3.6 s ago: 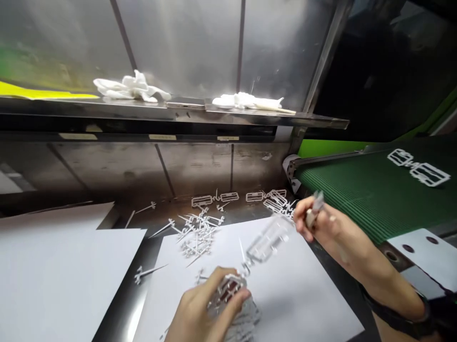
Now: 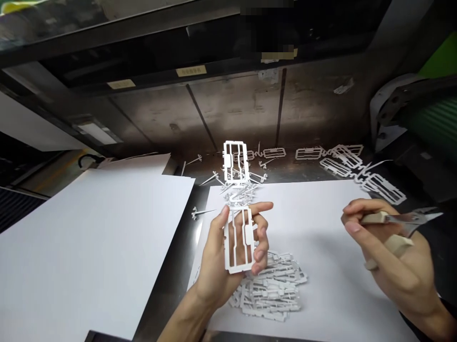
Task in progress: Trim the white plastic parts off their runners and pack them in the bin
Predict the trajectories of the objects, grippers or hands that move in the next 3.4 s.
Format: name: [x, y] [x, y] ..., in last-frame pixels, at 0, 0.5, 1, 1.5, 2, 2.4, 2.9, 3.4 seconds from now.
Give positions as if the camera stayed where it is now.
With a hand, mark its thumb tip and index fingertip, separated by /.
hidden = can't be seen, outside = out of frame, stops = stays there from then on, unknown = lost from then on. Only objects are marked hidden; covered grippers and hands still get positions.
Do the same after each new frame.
white plastic runner with two frames: [238, 201] [246, 205] [277, 227] [286, 237] [278, 223] [282, 213] [305, 226] [310, 235]
cream-handled flush cutters: [400, 230] [380, 226] [364, 217] [369, 220] [374, 224] [339, 247] [317, 256] [320, 265]
left hand: [234, 202]/[272, 206] [223, 205]/[285, 218] [256, 225]/[309, 277] [269, 230]/[314, 289] [259, 225]/[290, 276] [288, 237]/[270, 242] [288, 246]/[290, 254] [295, 257]/[300, 272]
right hand: [349, 222]/[348, 214] [332, 221]/[332, 208] [327, 212]/[317, 208] [335, 213]/[342, 233] [340, 214]/[357, 239] [316, 249]/[331, 258] [311, 262]/[314, 269] [304, 272]/[317, 291]

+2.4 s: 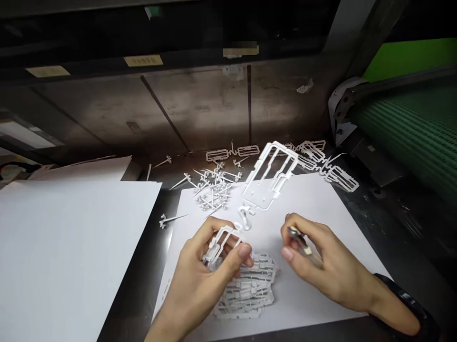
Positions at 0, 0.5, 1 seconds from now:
white plastic runner with two frames: [246, 215] [271, 225] [275, 233]
cream-handled flush cutters: [301, 242] [285, 253] [287, 261]
left hand: [252, 240]/[236, 248] [254, 249]/[256, 256] [261, 259]/[265, 273]
right hand: [280, 247]/[294, 254] [280, 259]/[282, 266] [272, 271]/[284, 287]

